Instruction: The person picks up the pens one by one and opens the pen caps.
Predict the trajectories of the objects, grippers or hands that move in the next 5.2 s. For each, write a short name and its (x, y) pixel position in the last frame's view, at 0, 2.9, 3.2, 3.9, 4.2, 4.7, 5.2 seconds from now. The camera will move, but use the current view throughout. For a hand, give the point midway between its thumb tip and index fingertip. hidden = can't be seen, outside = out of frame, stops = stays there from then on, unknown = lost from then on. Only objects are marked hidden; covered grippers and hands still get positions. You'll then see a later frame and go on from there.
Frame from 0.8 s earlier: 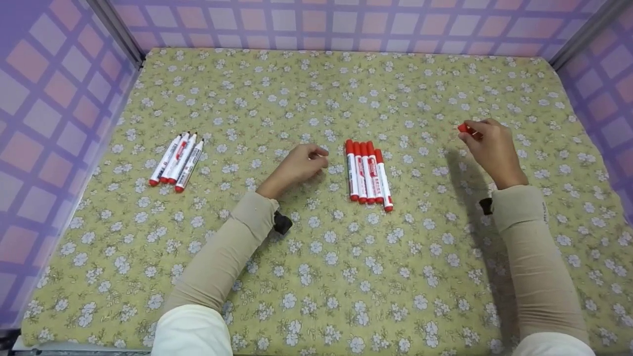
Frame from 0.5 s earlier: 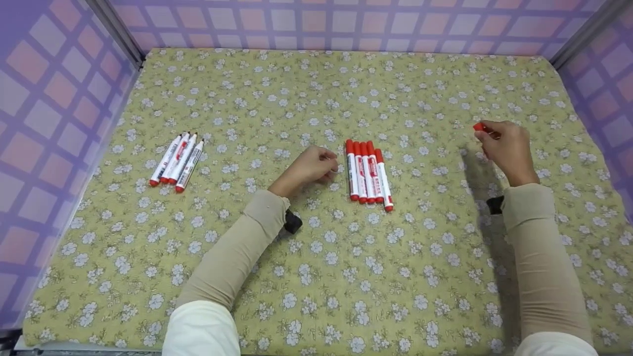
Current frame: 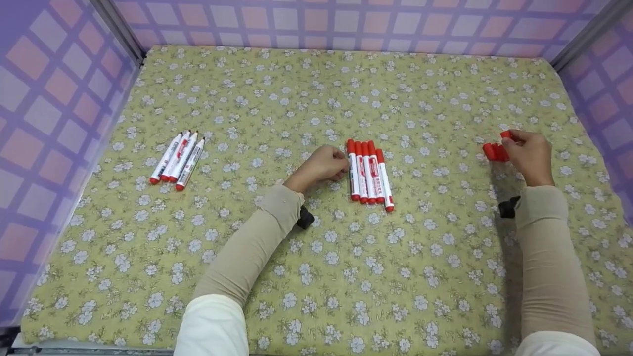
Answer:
red marker cap: (505, 134) (509, 154) stops
white marker with red end: (353, 174) (347, 172) (346, 172) (334, 160) (331, 155) (341, 156) (349, 162)
red marker cap: (350, 146) (351, 146) (351, 145) (350, 135) (354, 138) (365, 152) (372, 160)
left hand: (346, 160) (350, 160) (347, 159) (341, 143) (341, 142) (352, 151) (358, 157)
right hand: (501, 129) (512, 145) unknown

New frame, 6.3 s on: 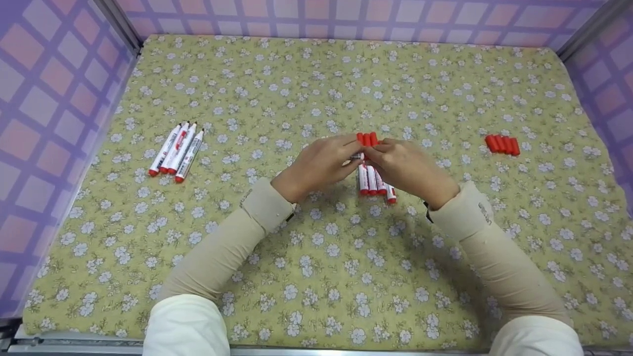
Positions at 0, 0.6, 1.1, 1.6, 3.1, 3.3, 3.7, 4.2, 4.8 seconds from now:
white marker with red end: (353, 158) (353, 162) (352, 162) (349, 160) (313, 146) (302, 140) (271, 125) (236, 115) (194, 119)
left hand: (361, 152) (361, 158) (360, 161) (362, 159) (321, 146) (310, 140) (280, 124) (242, 113) (197, 111)

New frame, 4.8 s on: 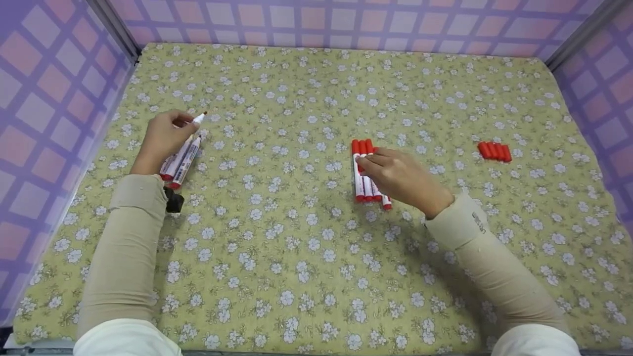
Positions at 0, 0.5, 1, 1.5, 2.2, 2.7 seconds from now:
white marker with red end: (192, 126) (169, 133) (158, 144) (159, 147) (164, 141) (142, 173)
left hand: (195, 118) (171, 126) (158, 136) (155, 140) (157, 134) (176, 123)
right hand: (356, 163) (356, 164) (356, 164) (356, 165) (358, 165) (375, 150)

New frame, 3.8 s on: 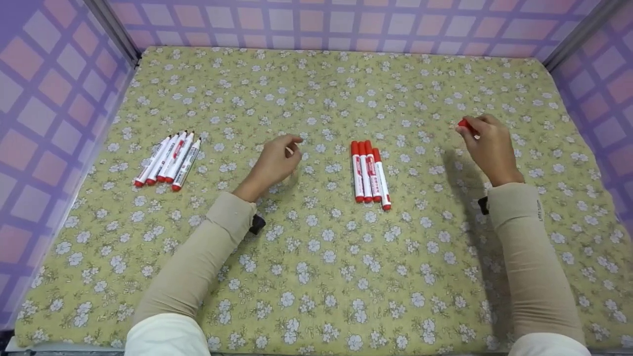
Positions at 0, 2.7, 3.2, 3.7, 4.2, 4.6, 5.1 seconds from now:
white marker with red label: (357, 175) (357, 176) (352, 176) (350, 173) (347, 164) (340, 157) (342, 148)
red marker cap: (355, 147) (354, 148) (356, 148) (355, 144) (361, 139) (366, 139) (366, 141)

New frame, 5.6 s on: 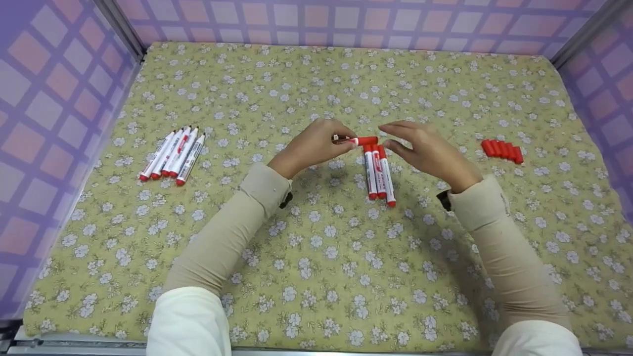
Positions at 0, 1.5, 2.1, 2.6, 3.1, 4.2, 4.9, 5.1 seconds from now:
white marker with red label: (343, 141) (353, 148) (349, 147) (337, 145) (319, 142) (245, 120) (197, 120) (181, 124)
left hand: (353, 141) (361, 148) (360, 148) (344, 145) (326, 140) (249, 117) (199, 113) (184, 115)
right hand: (377, 134) (362, 147) stops

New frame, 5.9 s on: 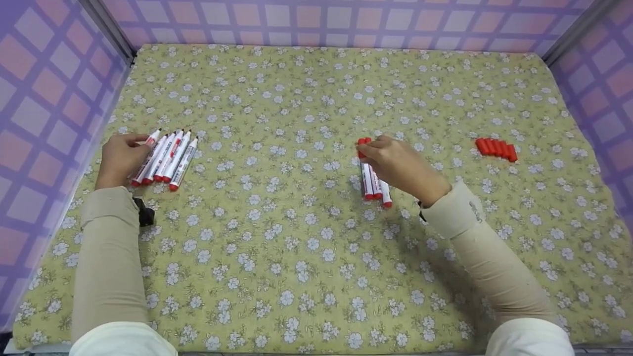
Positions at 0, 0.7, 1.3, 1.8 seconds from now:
red marker cap: (361, 152) (362, 152) (365, 150) (379, 140)
left hand: (148, 138) (145, 146) (148, 138) (173, 129)
right hand: (356, 154) (358, 154) (362, 151) (372, 141)

